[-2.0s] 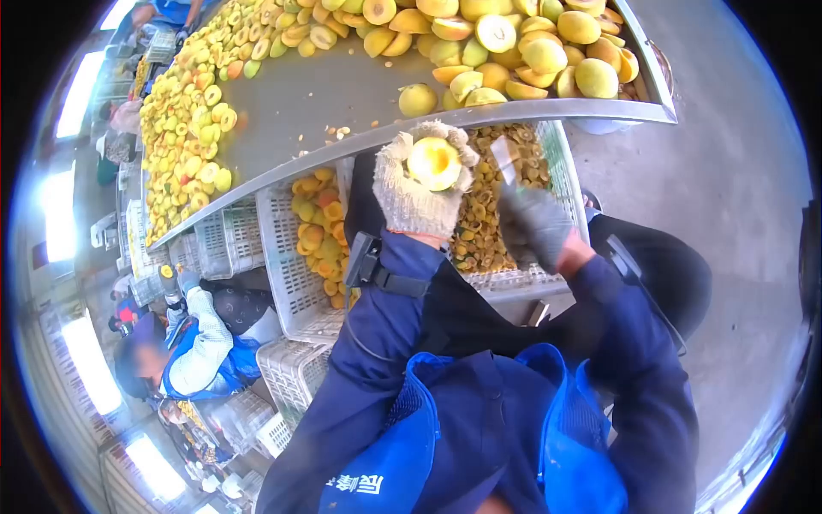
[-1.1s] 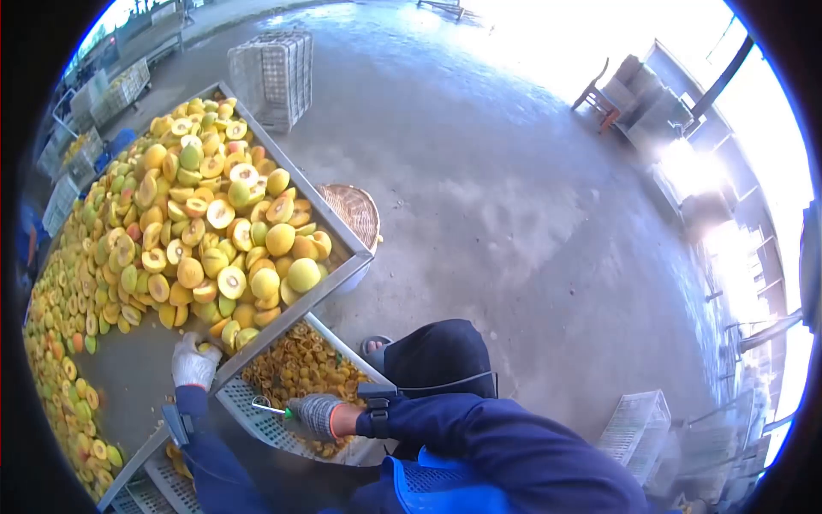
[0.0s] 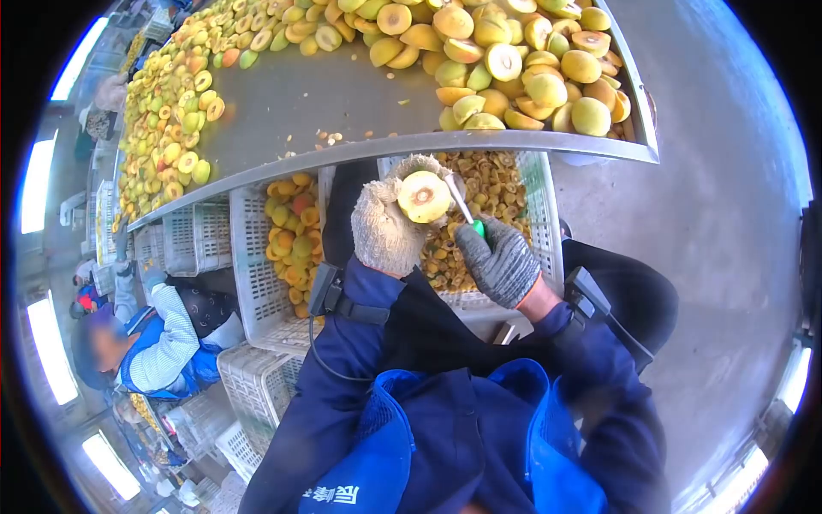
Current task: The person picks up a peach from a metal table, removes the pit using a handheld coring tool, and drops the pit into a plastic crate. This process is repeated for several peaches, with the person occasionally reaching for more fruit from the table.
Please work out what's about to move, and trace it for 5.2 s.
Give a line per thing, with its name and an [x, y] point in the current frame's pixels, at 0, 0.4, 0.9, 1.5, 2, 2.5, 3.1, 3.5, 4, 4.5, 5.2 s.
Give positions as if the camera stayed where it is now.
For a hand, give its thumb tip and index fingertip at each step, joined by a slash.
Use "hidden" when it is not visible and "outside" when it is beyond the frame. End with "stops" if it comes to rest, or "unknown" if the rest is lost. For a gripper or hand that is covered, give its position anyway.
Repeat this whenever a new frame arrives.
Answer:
green-handled coring tool: [470, 218] [453, 232] [450, 240] [454, 240] [483, 229] [473, 244] [469, 239] [503, 197] [505, 200] [464, 233] [460, 237]
yellow-green peach half: [424, 197] [433, 201] [438, 207] [444, 210] [439, 205] [377, 216] hidden hidden hidden hidden hidden
orange peach half: [453, 95] [453, 95] [453, 95] [453, 95] [453, 95] [453, 95] [443, 90] [430, 152] [474, 200] [449, 196] [447, 203]
left hand: [388, 179]/[429, 165] [400, 168]/[436, 174] [410, 165]/[440, 182] [428, 164]/[451, 187] [415, 167]/[447, 188] [348, 180]/[380, 200] [452, 89]/[436, 90] [423, 154]/[430, 121] [447, 168]/[471, 160] [423, 159]/[448, 163] [423, 173]/[448, 179]
right hand: [454, 234]/[462, 241] [442, 247]/[464, 252] [435, 254]/[437, 264] [442, 258]/[448, 285] [478, 240]/[478, 275] [473, 261]/[492, 258] [469, 257]/[487, 255] [482, 215]/[478, 229] [490, 203]/[480, 226] [451, 247]/[465, 249] [445, 263]/[443, 277]

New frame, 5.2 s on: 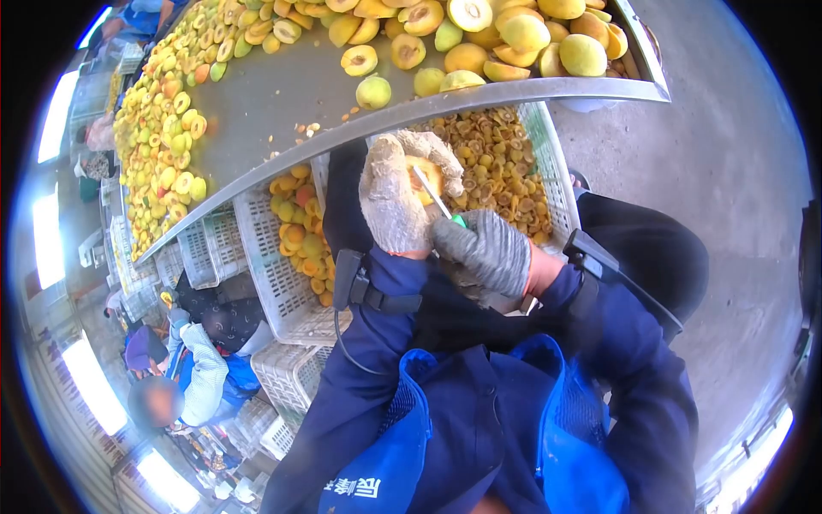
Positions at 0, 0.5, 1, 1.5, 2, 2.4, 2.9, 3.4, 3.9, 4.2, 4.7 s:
green-handled coring tool: [448, 213] [449, 209] [463, 201] [463, 214] [469, 196] [481, 180] [470, 176] [453, 195] [452, 204] [451, 201] [445, 208]
pale green peach half: [372, 91] [372, 91] [372, 91] [372, 91] [372, 91] [372, 91] [371, 111] [413, 151] [422, 158] stops
left hand: [389, 152]/[421, 152] [398, 133]/[429, 146] [406, 116]/[441, 136] [363, 129]/[421, 140] [387, 126]/[432, 136] [327, 122]/[307, 112] [328, 101]/[386, 76] [433, 189]/[421, 165] [429, 215]/[418, 188] [440, 212]/[425, 180] [419, 204]/[402, 175]
right hand: [433, 246]/[439, 258] [457, 218]/[481, 261] [462, 246]/[470, 253] [441, 256]/[453, 250] [464, 220]/[489, 214] [470, 200]/[496, 204] [451, 197]/[465, 206] [436, 210]/[448, 214] [430, 219]/[434, 220] [432, 224]/[437, 215] [436, 244]/[422, 230]

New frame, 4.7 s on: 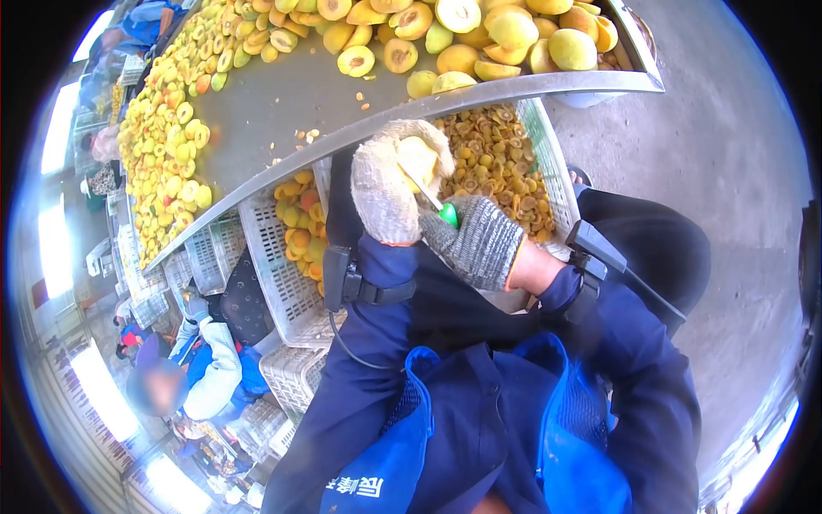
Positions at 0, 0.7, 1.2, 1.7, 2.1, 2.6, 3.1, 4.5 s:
green-handled coring tool: [441, 207] [447, 234] [479, 188] [479, 185] [465, 175] [451, 190] [467, 169] [443, 216]
small yellow peach half: [356, 60] [356, 60] [356, 60] [353, 60] [377, 133] [398, 152] [392, 149] [408, 176]
peach pit: hidden hidden hidden hidden [379, 134] [401, 153] hidden [412, 177]
left hand: [416, 204]/[398, 176] [392, 114]/[435, 131] [284, 164]/[264, 152] [359, 59]/[346, 52] [331, 121]/[383, 96] [362, 130]/[414, 124] [380, 160]/[406, 126] [377, 151]/[419, 145]
right hand: [432, 242]/[419, 229] [428, 250]/[453, 256] [466, 189]/[462, 222] [463, 186]/[460, 220] [450, 192]/[457, 203] [442, 208]/[447, 215] [462, 180]/[458, 209] [425, 233]/[436, 234]

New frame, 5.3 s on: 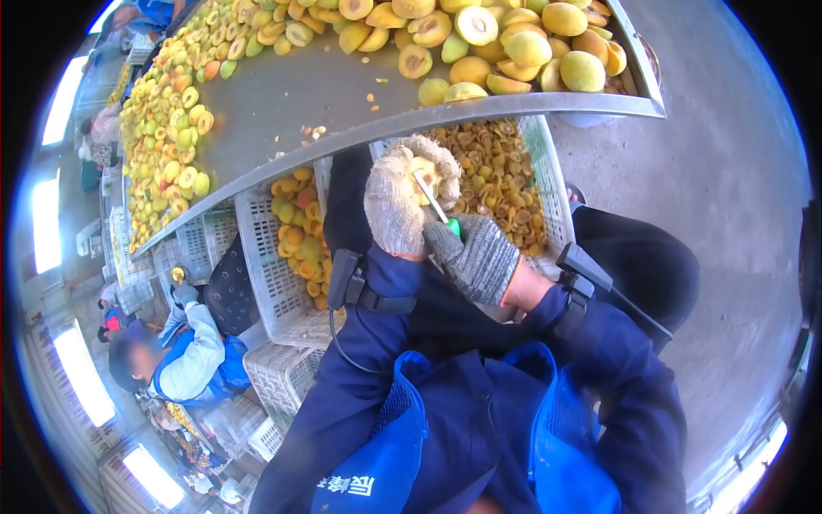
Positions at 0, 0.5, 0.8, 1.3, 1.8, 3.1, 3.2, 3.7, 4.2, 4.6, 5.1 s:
green-handled coring tool: [446, 220] [440, 224] [448, 240] [486, 196] [474, 184] [460, 209] [459, 209] [450, 214] [434, 228] [446, 244] [464, 229]
large yellow peach half: [355, 36] [355, 36] [355, 36] [355, 36] [348, 72] [416, 168] [416, 171] [424, 181] [414, 203] [430, 205] [407, 177]
peach pit: [424, 181] [428, 190] [443, 209] hidden hidden hidden hidden hidden hidden hidden hidden
peach pit: hidden hidden hidden hidden hidden [417, 167] [417, 171] [428, 180] [414, 201] [432, 207] [467, 197]
left hand: [394, 157]/[427, 152] [407, 149]/[442, 164] [390, 138]/[431, 143] [295, 138]/[284, 125] [353, 70]/[346, 56] [371, 177]/[418, 127] [371, 178]/[420, 128] [392, 172]/[420, 162] [372, 167]/[423, 164] [393, 183]/[419, 180] [366, 144]/[408, 147]
right hand: [430, 232]/[434, 252] [447, 231]/[462, 277] [439, 238]/[448, 275] [479, 196]/[470, 231] [464, 188]/[459, 224] [444, 225]/[458, 229] [442, 228]/[457, 230] [433, 229]/[454, 224] [431, 241]/[447, 283] [462, 241]/[478, 292] [452, 237]/[451, 263]

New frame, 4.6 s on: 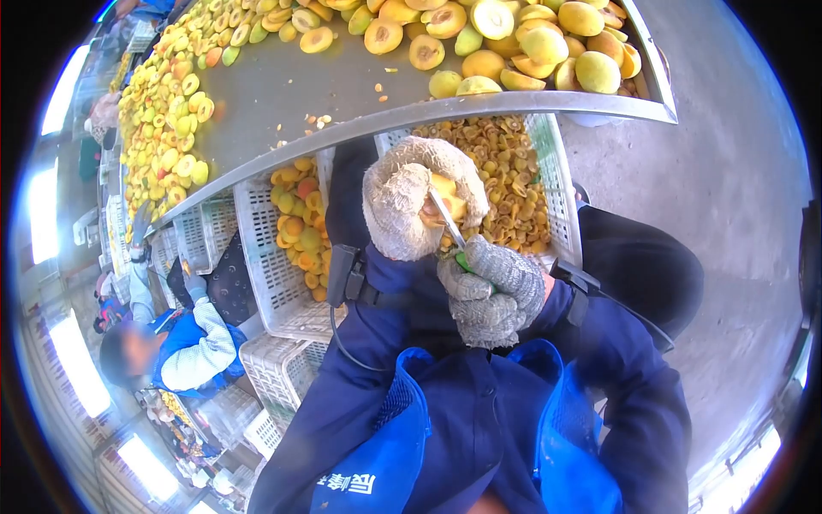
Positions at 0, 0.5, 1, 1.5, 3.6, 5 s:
green-handled coring tool: [460, 243] [473, 226] [470, 197] [463, 174] [458, 210] [490, 198]
large yellow peach half: [441, 200] [418, 171] hidden hidden hidden hidden
golden peach half: [316, 40] [316, 40] [316, 40] [345, 97] [417, 169] hidden
peach pit: [444, 203] [478, 193] hidden hidden hidden hidden
left hand: [403, 177]/[429, 174] [377, 135]/[421, 140] [285, 56]/[278, 62] [321, 83]/[353, 63] [417, 183]/[422, 171] [274, 189]/[268, 174]
right hand: [477, 241]/[491, 292] [462, 234]/[459, 260] [457, 211]/[459, 221] [451, 194]/[465, 184] [447, 226]/[446, 226] [484, 215]/[510, 212]

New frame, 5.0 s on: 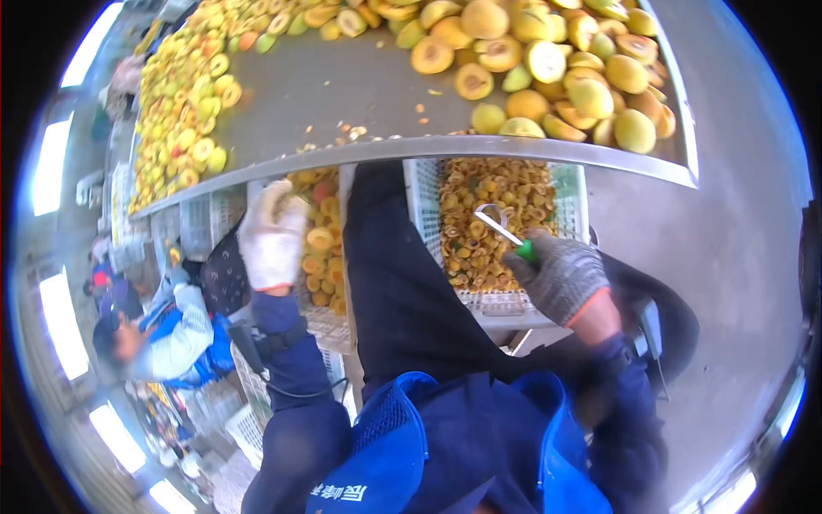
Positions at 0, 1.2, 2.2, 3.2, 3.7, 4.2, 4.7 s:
green-handled coring tool: [516, 242] [495, 255] [485, 261] [482, 270] [493, 267] [498, 261] [489, 264]
yellow-orange peach half: [432, 55] [445, 224] [470, 232] [460, 234] [478, 231] [472, 217] [475, 225]
left hand: [302, 198]/[296, 181] [406, 197]/[458, 183] [419, 200]/[475, 182] [437, 216]/[462, 215] [449, 203]/[479, 197] [471, 256]/[467, 235] [449, 182]/[486, 195]
right hand: [509, 258]/[532, 258] [486, 271]/[505, 264] [472, 279]/[495, 274] [471, 283]/[480, 321] [496, 275]/[501, 319] [509, 265]/[517, 317] [478, 306]/[480, 294]

